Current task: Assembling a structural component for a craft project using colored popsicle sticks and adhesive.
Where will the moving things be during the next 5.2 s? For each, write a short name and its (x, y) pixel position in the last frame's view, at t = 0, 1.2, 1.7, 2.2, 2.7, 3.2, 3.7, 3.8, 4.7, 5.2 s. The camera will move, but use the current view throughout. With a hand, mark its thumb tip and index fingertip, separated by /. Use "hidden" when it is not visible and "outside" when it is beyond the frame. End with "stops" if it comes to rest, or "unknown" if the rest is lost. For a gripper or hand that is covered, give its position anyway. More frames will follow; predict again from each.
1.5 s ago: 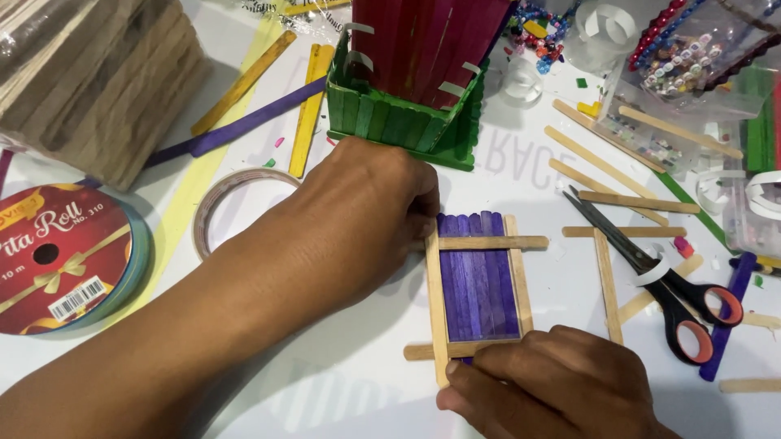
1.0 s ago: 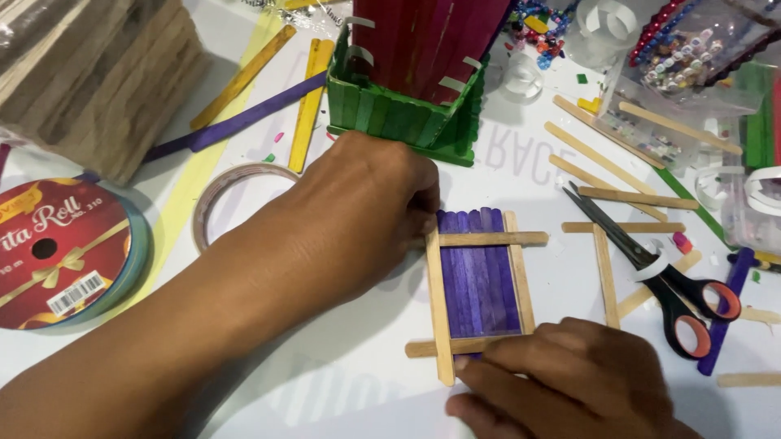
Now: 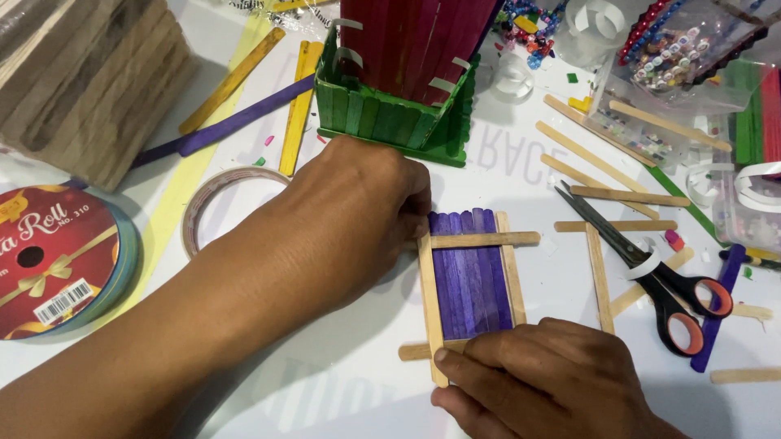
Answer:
plain wooden popsicle stick: (432, 302) (435, 299) (436, 302) (435, 304) (435, 303) (434, 304) (433, 307) (433, 307) (449, 298) (489, 272)
purple popsicle stick panel with plain wooden frame: (472, 288) (472, 288) (472, 288) (472, 288) (472, 288) (472, 288) (472, 288) (472, 288) (478, 285) (497, 256)
left hand: (407, 221)/(411, 230) (398, 222)/(421, 219) (402, 215)/(425, 223) (406, 210)/(418, 227) (402, 212)/(431, 226) (407, 215)/(429, 221) (393, 217)/(424, 232) (388, 218)/(421, 234) (397, 215)/(416, 223) (410, 258)/(412, 231)
right hand: (433, 392)/(445, 364) (457, 395)/(472, 365) (443, 392)/(466, 377) (442, 389)/(464, 381) (442, 388)/(465, 377) (441, 388)/(464, 379) (451, 401)/(465, 378) (454, 401)/(469, 386) (485, 374)/(482, 364) (557, 318)/(562, 318)

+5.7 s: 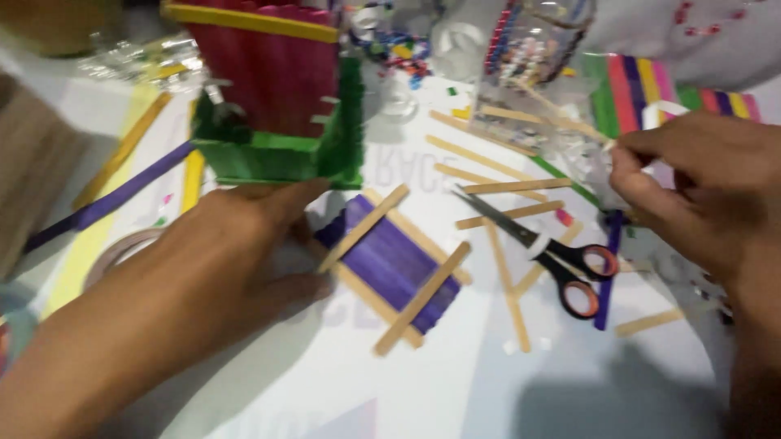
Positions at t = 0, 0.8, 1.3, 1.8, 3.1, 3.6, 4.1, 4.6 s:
plain wooden popsicle stick: (567, 115) (544, 171) (531, 203) stops
plain wooden popsicle stick: (481, 160) (467, 154) (489, 119) (416, 261) (339, 327) (334, 329) (337, 327) (343, 329)
left hand: (319, 286)/(336, 220) (303, 287)/(331, 203) (302, 304)/(301, 278) (315, 230)/(333, 199) (292, 253)/(299, 258) (281, 242)/(316, 258) (288, 246)/(323, 255) (295, 257)/(311, 275)
right hand: (620, 143)/(619, 161) (479, 158)/(475, 153) (492, 121)/(499, 132) (427, 257)/(426, 266) outside/(378, 406) (352, 429)/(365, 395) (347, 415)/(368, 392) (366, 416)/(377, 391)

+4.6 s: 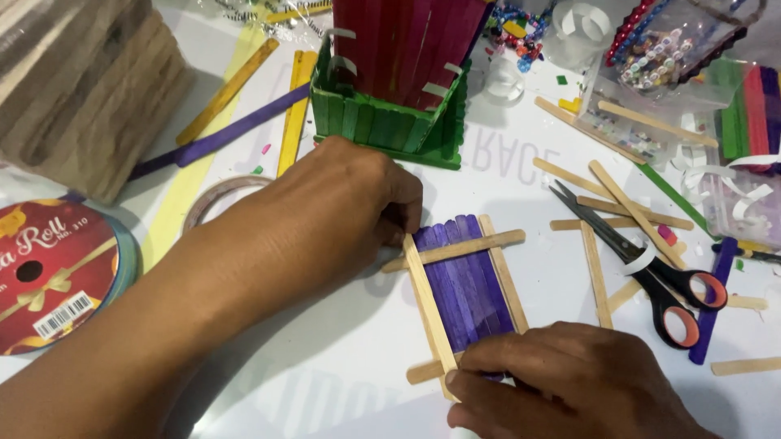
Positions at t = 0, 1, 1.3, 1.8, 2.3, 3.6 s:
plain wooden popsicle stick: (431, 315) (427, 319) (426, 319) (427, 319) (424, 318) (438, 330)
left hand: (385, 231)/(400, 253) (378, 231)/(392, 250) (375, 231)/(386, 254) (374, 233)/(367, 256) (374, 234)/(362, 253) (395, 137)/(423, 124)
right hand: (450, 409)/(464, 386) (455, 412)/(460, 399) (463, 407)/(459, 399) (469, 408)/(464, 396) (469, 420)/(459, 401) (750, 191)/outside

